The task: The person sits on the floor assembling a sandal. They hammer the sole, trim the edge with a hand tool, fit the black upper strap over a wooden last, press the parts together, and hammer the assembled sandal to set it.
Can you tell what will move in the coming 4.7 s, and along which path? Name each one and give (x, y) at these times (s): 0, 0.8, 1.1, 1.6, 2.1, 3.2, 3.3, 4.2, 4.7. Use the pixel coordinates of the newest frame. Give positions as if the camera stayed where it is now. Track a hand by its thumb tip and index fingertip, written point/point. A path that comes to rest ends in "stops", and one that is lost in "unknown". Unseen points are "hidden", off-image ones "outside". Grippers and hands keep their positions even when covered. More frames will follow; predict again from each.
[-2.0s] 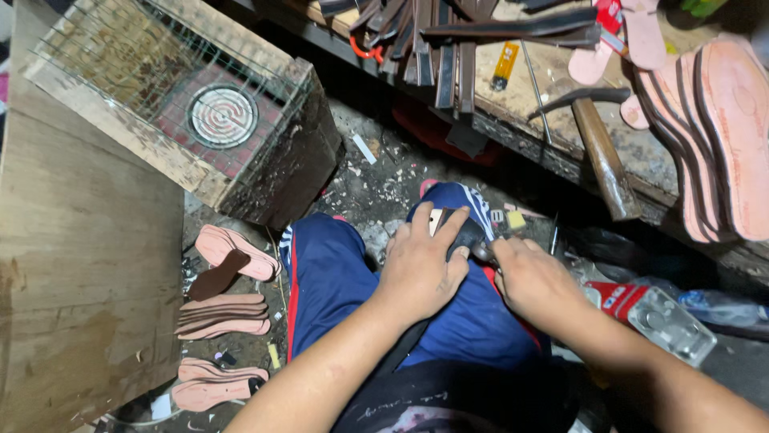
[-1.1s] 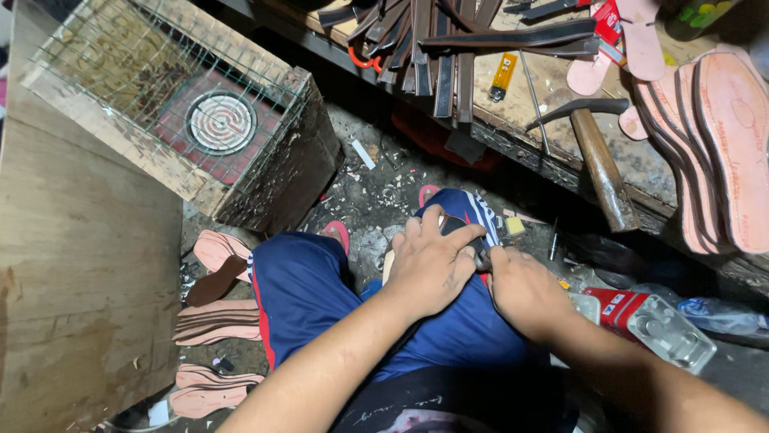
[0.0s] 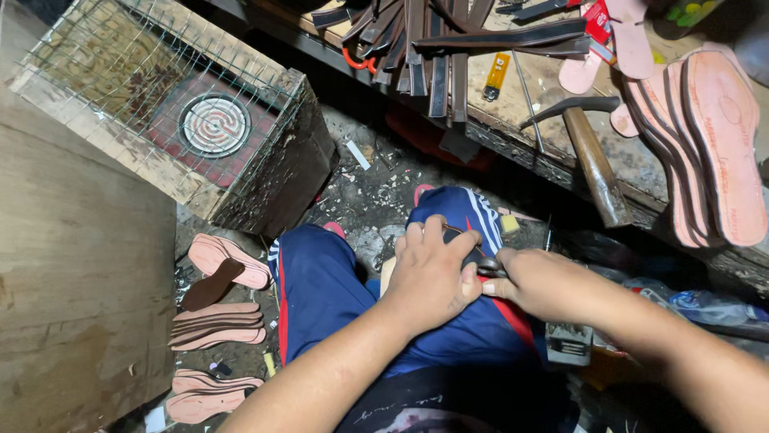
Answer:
black shoe on wooden last: (454, 245) (420, 286) (419, 304) (392, 297) (401, 309) (387, 313) (384, 302) (447, 254) (372, 265)
wooden-handled hammer: (590, 150) (590, 150) (590, 150) (590, 150) (590, 150) (590, 150) (590, 150) (585, 135) (523, 254)
gray-handled pincers: (490, 269) (451, 302) (454, 316) (430, 319) (435, 324) (418, 333) (418, 323) (469, 361) (469, 361)
left hand: (472, 277)/(475, 241) (436, 299)/(438, 269) (432, 328)/(429, 287) (400, 312)/(400, 271) (409, 327)/(411, 285) (401, 326)/(393, 288) (400, 311)/(390, 278) (442, 294)/(473, 227) (421, 288)/(408, 229)
right hand: (491, 292)/(515, 281) (462, 300)/(465, 293) (462, 340)/(472, 316) (433, 339)/(426, 304) (463, 332)/(463, 311) (421, 363)/(435, 340) (415, 352)/(424, 333) (577, 178)/(609, 134) (526, 285)/(523, 276)

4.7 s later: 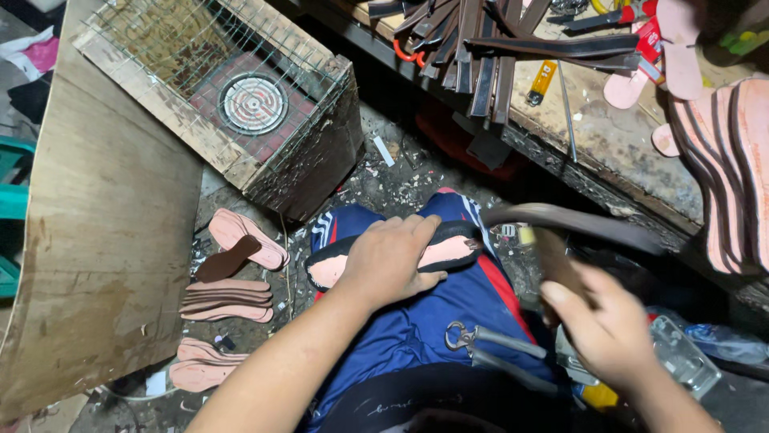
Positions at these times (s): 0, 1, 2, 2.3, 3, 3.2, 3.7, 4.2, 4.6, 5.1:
black shoe on wooden last: (396, 254) (400, 247) (392, 244) (412, 246) (372, 268) (365, 265) (349, 290) (395, 234) (417, 247) (402, 304)
wooden-handled hammer: (556, 255) (508, 247) (550, 259) (594, 297) (489, 282) (485, 277) (443, 236) (465, 222) (513, 235) (477, 224)
left hand: (442, 282)/(436, 223) (439, 271)/(429, 223) (453, 254)/(438, 201) (433, 280)/(409, 212) (402, 294)/(366, 231) (399, 295)/(355, 226) (307, 226)/(350, 218) (319, 203)/(342, 192) (390, 251)/(364, 206) (420, 265)/(448, 225)
right hand: (549, 291)/(545, 283) (520, 294)/(532, 267) (546, 286)/(555, 262) (571, 316)/(576, 270) (507, 311)/(523, 247) (510, 308)/(517, 252) (462, 274)/(463, 218) (459, 261)/(471, 231) (474, 259)/(479, 241) (455, 256)/(445, 221)

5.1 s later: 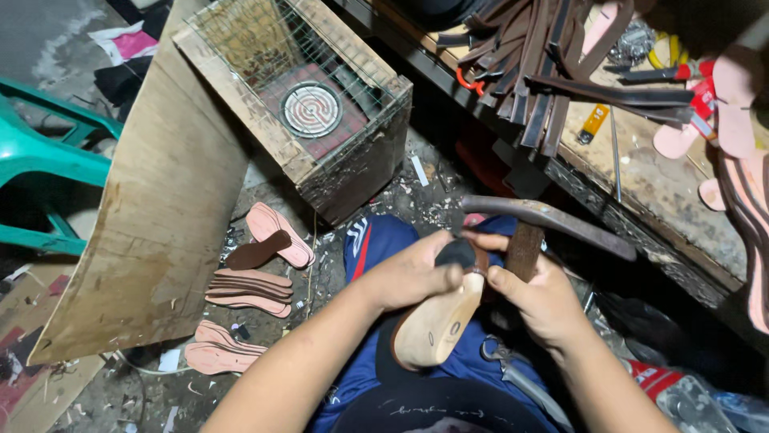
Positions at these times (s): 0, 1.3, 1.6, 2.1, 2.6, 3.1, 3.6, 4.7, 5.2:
black shoe on wooden last: (435, 313) (424, 254) (437, 255) (452, 260) (446, 258) (451, 247) (455, 256) (447, 254) (445, 259)
wooden-handled hammer: (526, 243) (456, 268) (558, 275) (539, 291) (528, 282) (536, 301) (569, 295) (567, 276) (553, 265)
left hand: (464, 275)/(489, 244) (377, 209)/(393, 213) (361, 208)/(376, 212) (441, 266)/(425, 243) (438, 262)/(415, 244) (447, 246)/(423, 222) (441, 269)/(443, 228) (431, 269)/(434, 230) (436, 281)/(430, 229)
right hand: (493, 274)/(484, 241) (460, 305)/(472, 278) (536, 290)/(545, 262) (529, 316)/(537, 304) (523, 305)/(530, 282) (519, 315)/(522, 289) (551, 316)/(558, 291) (555, 299)/(561, 275) (547, 290)/(550, 264)

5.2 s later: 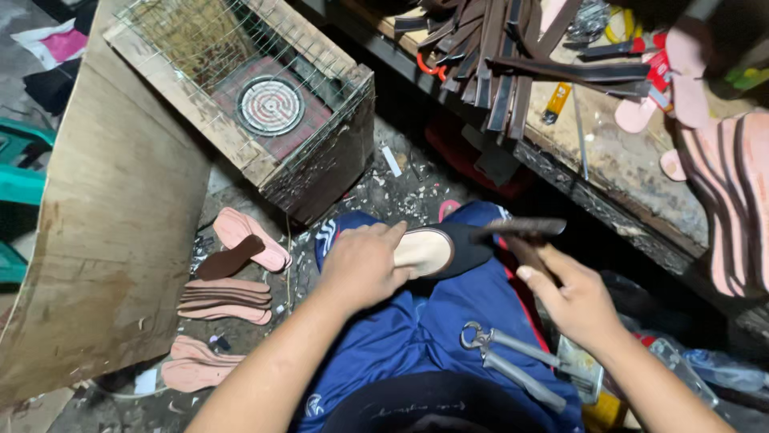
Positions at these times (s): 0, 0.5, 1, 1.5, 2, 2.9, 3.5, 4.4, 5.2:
black shoe on wooden last: (421, 251) (413, 261) (422, 245) (414, 245) (327, 251) (306, 251) (317, 260) (271, 228) (336, 299)
wooden-handled hammer: (526, 249) (488, 251) (517, 279) (555, 233) (639, 176) (650, 198) stops
gray-handled pincers: (507, 355) (507, 355) (507, 355) (507, 355) (507, 355) (439, 321) (383, 322) (425, 267) (613, 126)
left hand: (413, 275)/(403, 222) (406, 290)/(400, 239) (410, 260)/(402, 229) (397, 263)/(389, 231) (305, 222)/(331, 214) (326, 227)/(316, 177) (311, 264)/(363, 213) (268, 191)/(260, 161) (292, 233)/(314, 227)
right hand: (523, 273)/(524, 246) (498, 275)/(503, 247) (514, 297)/(516, 275) (553, 266)/(563, 239) (636, 199)/(653, 178) (439, 338)/(421, 318) (396, 333)/(370, 321) (423, 271)/(418, 260) (559, 172)/(573, 161)

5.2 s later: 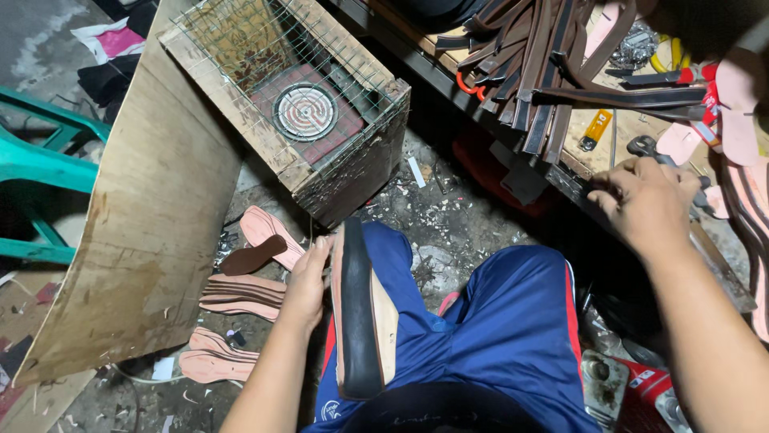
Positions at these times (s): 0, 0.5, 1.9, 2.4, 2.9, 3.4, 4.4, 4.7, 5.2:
black shoe on wooden last: (361, 308) (338, 298) (377, 308) (377, 308) (377, 308) (377, 288) (438, 315) (458, 258) (432, 279)
gray-handled pincers: (655, 156) (662, 176) stops
black strap with brown edging: hidden hidden (493, 59) (480, 196) (387, 269) (383, 289) (438, 339) (434, 283) (436, 252)
small bunch of black and brown straps: (621, 100) (629, 95) (683, 76) (619, 88) stops
left hand: (320, 238)/(341, 234) (307, 250)/(341, 251) (510, 105)/(520, 105) (453, 228)/(461, 249) (308, 267)/(312, 281) (344, 303)/(354, 303) (385, 316)/(451, 322) (433, 296)/(397, 226) (440, 303)/(429, 232)
right hand: (591, 197)/(607, 187) (564, 109)/(573, 90) (627, 124)/(641, 106) (481, 190)/(472, 185) (464, 266)/(458, 255) (413, 311)/(400, 318) (468, 331)/(457, 321) (463, 336)/(453, 288) (449, 254)/(444, 238)

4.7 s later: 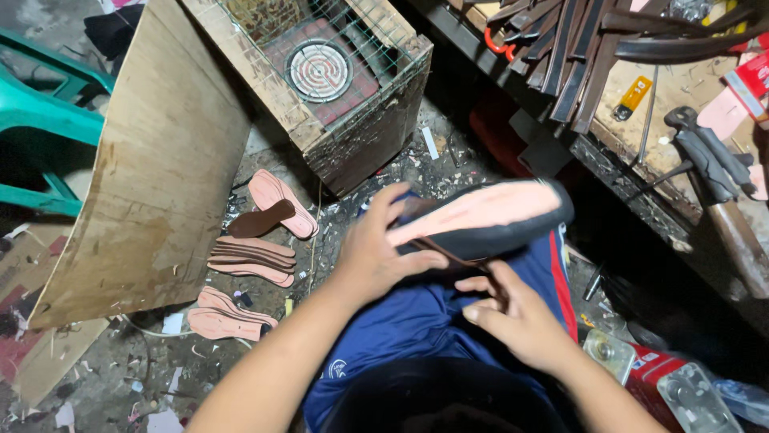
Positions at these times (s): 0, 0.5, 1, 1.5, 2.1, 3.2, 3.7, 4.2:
black shoe on wooden last: (481, 221) (449, 244) (443, 239) (441, 238) (440, 236) (443, 236) (452, 236) (450, 241)
black strap with brown edging: (447, 253) (450, 222) (449, 220) (449, 221) (452, 224) (456, 236) (453, 233) (448, 243)
left hand: (445, 265)/(411, 192) (450, 274)/(445, 199) (453, 271)/(443, 211) (452, 273)/(446, 212) (453, 271)/(446, 215) (446, 264)/(441, 253) (452, 257)/(444, 250) (441, 252)/(447, 227)
right hand: (472, 308)/(464, 259) (464, 224)/(459, 207) (468, 228)/(460, 210) (468, 228)/(462, 217) (469, 233)/(463, 221) (475, 249)/(459, 233) (478, 250)/(459, 233) (458, 266)/(456, 242)

